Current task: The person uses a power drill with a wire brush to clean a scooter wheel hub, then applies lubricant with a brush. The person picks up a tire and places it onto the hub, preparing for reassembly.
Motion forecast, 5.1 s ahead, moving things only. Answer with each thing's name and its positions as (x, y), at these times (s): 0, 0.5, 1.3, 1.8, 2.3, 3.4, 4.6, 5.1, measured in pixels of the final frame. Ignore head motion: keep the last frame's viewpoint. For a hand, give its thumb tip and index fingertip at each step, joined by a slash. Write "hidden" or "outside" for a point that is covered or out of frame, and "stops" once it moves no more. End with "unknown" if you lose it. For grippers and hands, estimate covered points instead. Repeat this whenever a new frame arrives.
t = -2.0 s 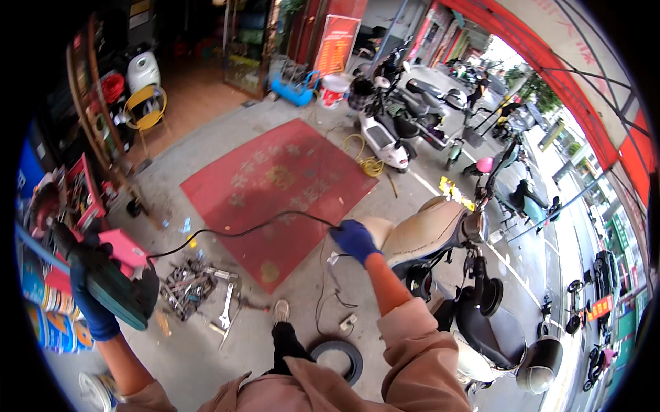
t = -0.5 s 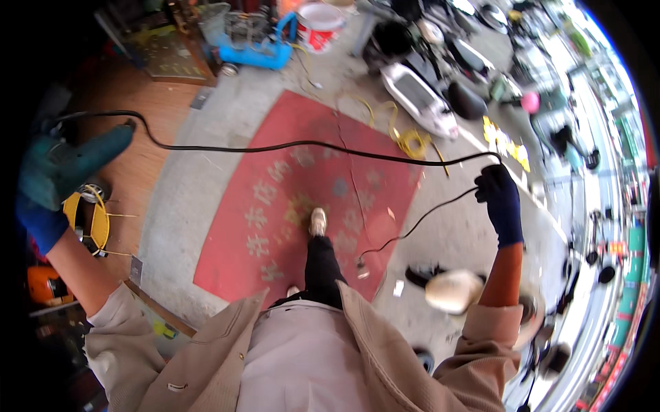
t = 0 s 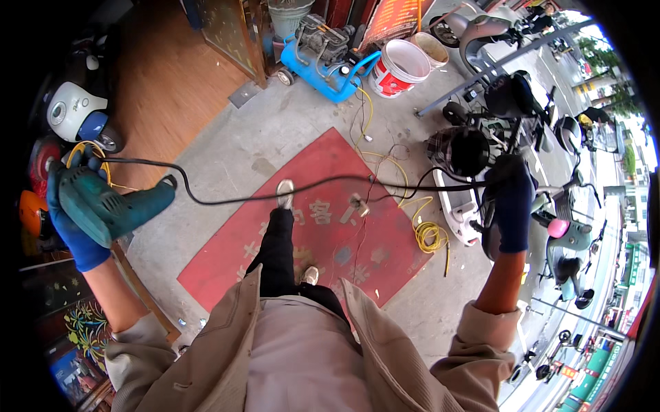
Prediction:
teal power drill with wire brush: (98, 204) (284, 44) (486, 30) (421, 118) (404, 131) stops
white power strip: hidden (401, 155) (401, 155) (401, 155) (401, 155) (392, 199) (378, 137) (378, 137)
white compressor plug with black cord: (368, 137) (368, 137) (368, 137) (368, 137) (368, 137) (368, 137) hidden (387, 116)
left hand: (63, 172)/(80, 145) (274, 13)/(296, 19) (482, 10)/(478, 15) (391, 116)/(387, 119) (374, 139)/(367, 140) (389, 153)/(387, 156) (379, 150)/(375, 149) (380, 151)/(375, 151)
right hand: (511, 167)/(505, 168) (491, 75)/(489, 75) (488, 33)/(489, 50) (418, 111)/(425, 116) (399, 131)/(411, 128) (394, 201)/(391, 206) (366, 156)/(368, 155) (377, 143)/(380, 145)

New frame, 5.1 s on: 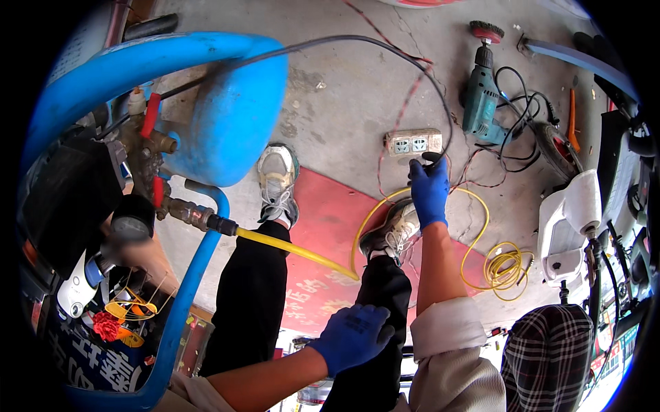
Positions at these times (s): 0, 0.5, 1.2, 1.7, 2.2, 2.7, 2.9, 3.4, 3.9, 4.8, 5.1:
white compressor plug with black cord: (426, 162) (402, 154) (416, 152) (429, 181) hidden hidden hidden hidden hidden hidden hidden
left hand: (389, 331)/(385, 313) (389, 329)/(383, 312) (387, 315)/(380, 304) (320, 378)/(314, 363) (141, 230)/(146, 208) (406, 399)/(406, 396) (400, 373)/(401, 364) (409, 401)/(409, 398) (418, 382)/(422, 380) (407, 388)/(405, 386) (371, 390)/(369, 390)
right hand: (413, 164)/(423, 158) (402, 158)/(414, 151) (396, 160)/(413, 155) (409, 357)/(408, 359) (338, 400)/(342, 386) (330, 392)/(327, 386) (283, 386)/(280, 384) (326, 384)/(326, 383) (345, 391)/(344, 390) (382, 383)/(381, 381) (419, 392)/(418, 391)

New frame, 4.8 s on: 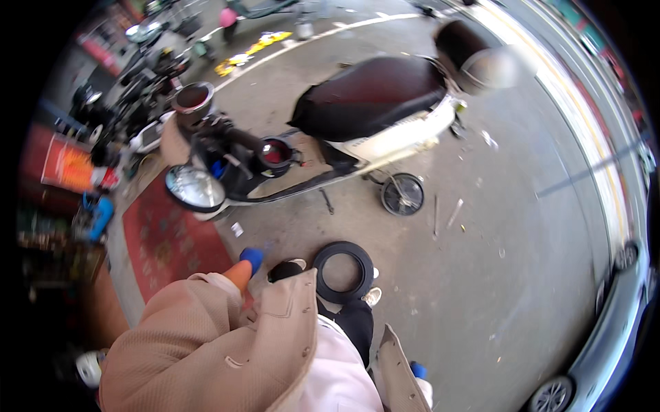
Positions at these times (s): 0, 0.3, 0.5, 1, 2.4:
left hand: (264, 257)/(262, 260) (257, 331)/(261, 337) (285, 352)/(292, 358) (277, 374)/(284, 375) (404, 123)/(403, 125)
right hand: (419, 354)/(415, 354) (523, 272)/(522, 274) (466, 221)/(465, 223) (308, 245)/(307, 243) (497, 276)/(494, 277)

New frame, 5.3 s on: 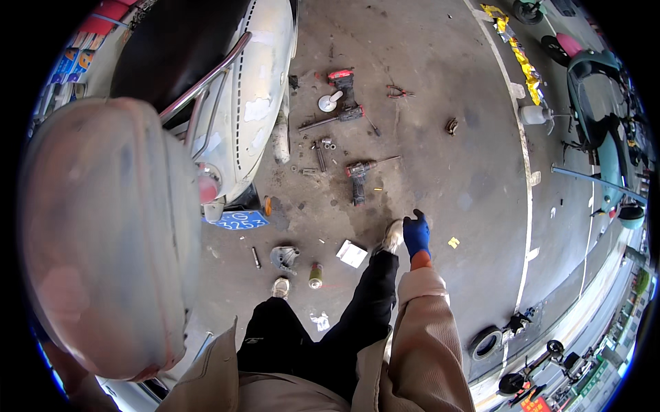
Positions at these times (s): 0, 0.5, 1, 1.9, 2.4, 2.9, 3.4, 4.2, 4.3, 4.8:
red-handled needle-nose pliers: (398, 92) (398, 92) (408, 130) (160, 372) (81, 324) (98, 179) (148, 259) (171, 177) (182, 176) (183, 172)
right hand: (408, 218)/(416, 212) (399, 111)/(403, 104) (405, 156)/(408, 155) (179, 348)/(177, 339) (96, 311)/(94, 306) (115, 179)/(115, 175) (159, 255)/(156, 259) (170, 176)/(171, 181) (181, 176)/(181, 180) (198, 154)/(201, 154)

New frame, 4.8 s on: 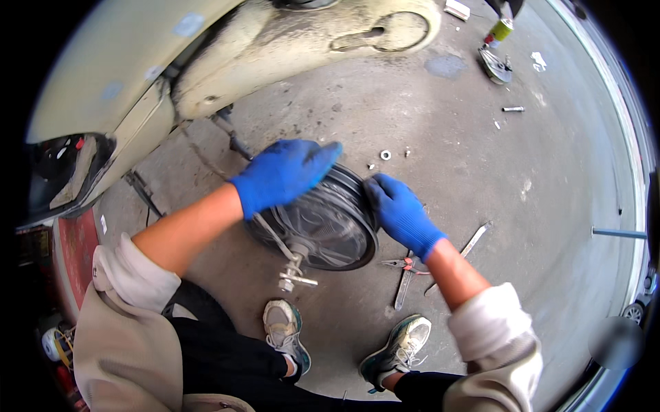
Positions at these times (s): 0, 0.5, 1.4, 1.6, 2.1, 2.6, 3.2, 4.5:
red-handled needle-nose pliers: (406, 266) (406, 266) (406, 266) (406, 266) (406, 266) (406, 266) hidden (400, 248)
scooter wheel hub: (315, 218) (292, 272) (263, 283) (288, 276) (270, 270) (255, 292) (239, 287) (260, 263)
brass valve stem: (461, 297) (461, 297) (461, 297) (461, 297) (456, 290) (283, 232) (245, 243) (246, 225)
left hand: (321, 159)/(318, 161) (298, 189)/(308, 188) (282, 201)/(296, 178) (290, 201)/(303, 183) (247, 200)/(259, 185) (245, 196)/(272, 184) (266, 199)/(273, 187) (237, 262)/(227, 219)
right hand: (366, 187)/(365, 193) (348, 322)/(345, 316) (366, 269)/(363, 262) (453, 248)/(460, 246) (461, 293)/(468, 289) (336, 208)/(324, 193) (298, 225)/(276, 214) (407, 259)/(406, 248)

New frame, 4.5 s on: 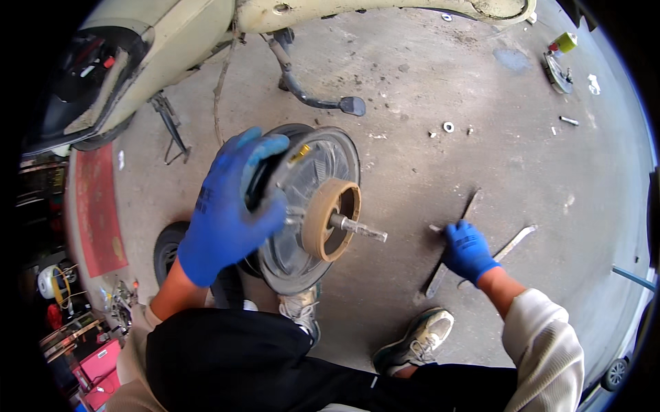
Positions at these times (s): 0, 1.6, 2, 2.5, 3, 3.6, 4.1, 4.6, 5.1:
red-handled needle-nose pliers: (445, 232) (274, 136) (285, 139) (298, 137) (297, 132) (309, 126) (307, 140) (346, 144) (314, 138)
scooter wheel hub: (304, 209) (268, 182) (275, 177) (282, 175) stops
brass valve stem: (300, 154) (300, 154) (266, 117) (285, 114) (289, 110) (292, 111) (300, 113) stops
left hand: (277, 200)/(277, 143) (257, 128)/(270, 105) (263, 126)/(274, 102) (266, 119)/(271, 106) (279, 114)/(279, 106) (282, 109)/(284, 100) (283, 111)/(287, 101) (271, 103)/(288, 94) (270, 91)/(286, 97)
right hand: (450, 245)/(451, 234) (304, 162)/(311, 142) (300, 185)/(303, 183) (303, 176)/(308, 167) (314, 166)/(320, 154) (331, 162)/(335, 149) (324, 168)/(332, 166) (365, 182)/(362, 170) (333, 170)/(336, 166)

